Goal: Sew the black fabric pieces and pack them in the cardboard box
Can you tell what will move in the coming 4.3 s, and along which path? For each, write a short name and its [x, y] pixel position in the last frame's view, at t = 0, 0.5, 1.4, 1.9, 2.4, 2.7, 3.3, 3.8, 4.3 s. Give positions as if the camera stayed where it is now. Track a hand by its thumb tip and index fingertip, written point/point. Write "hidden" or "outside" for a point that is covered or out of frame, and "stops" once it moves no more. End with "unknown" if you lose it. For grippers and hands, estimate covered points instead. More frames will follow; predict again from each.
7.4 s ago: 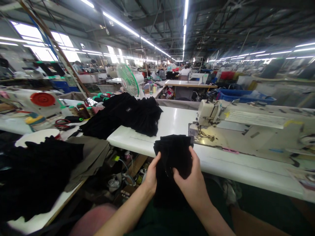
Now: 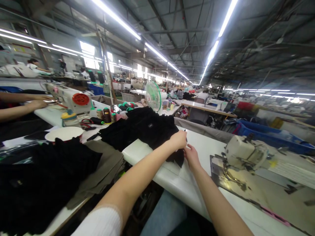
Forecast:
flat black fabric piece: [176, 153] [169, 145] hidden hidden hidden hidden hidden hidden hidden
bundle of black fabric pieces: [150, 127] [150, 127] [150, 127] [150, 127] [148, 132] [148, 131] [147, 131] [142, 129] [140, 129]
left hand: [183, 142]/[186, 137] [161, 127]/[163, 125] [149, 124]/[142, 122] [143, 114]/[140, 120] [152, 123]/[146, 121] [153, 126]/[149, 122] [150, 128]/[148, 126] [142, 121]/[142, 118] [146, 122]/[141, 120]
right hand: [183, 143]/[183, 144] [174, 145]/[176, 144] [175, 134]/[179, 136] [148, 125]/[149, 125] [148, 125]/[149, 126] [152, 116]/[151, 124] [151, 117]/[151, 124] [147, 115]/[144, 121] [147, 117]/[144, 123]

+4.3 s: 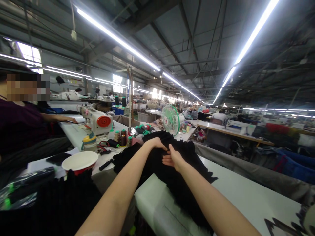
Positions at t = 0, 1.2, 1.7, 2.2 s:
bundle of black fabric pieces: [157, 156] [161, 151] [160, 151] [163, 145]
left hand: [167, 151]/[160, 147] [165, 133]/[160, 136] [168, 135]/[163, 139] [179, 126]/[171, 130]
right hand: [169, 144]/[165, 151] [170, 143]/[166, 148] [169, 143]/[166, 147] [176, 134]/[173, 139]

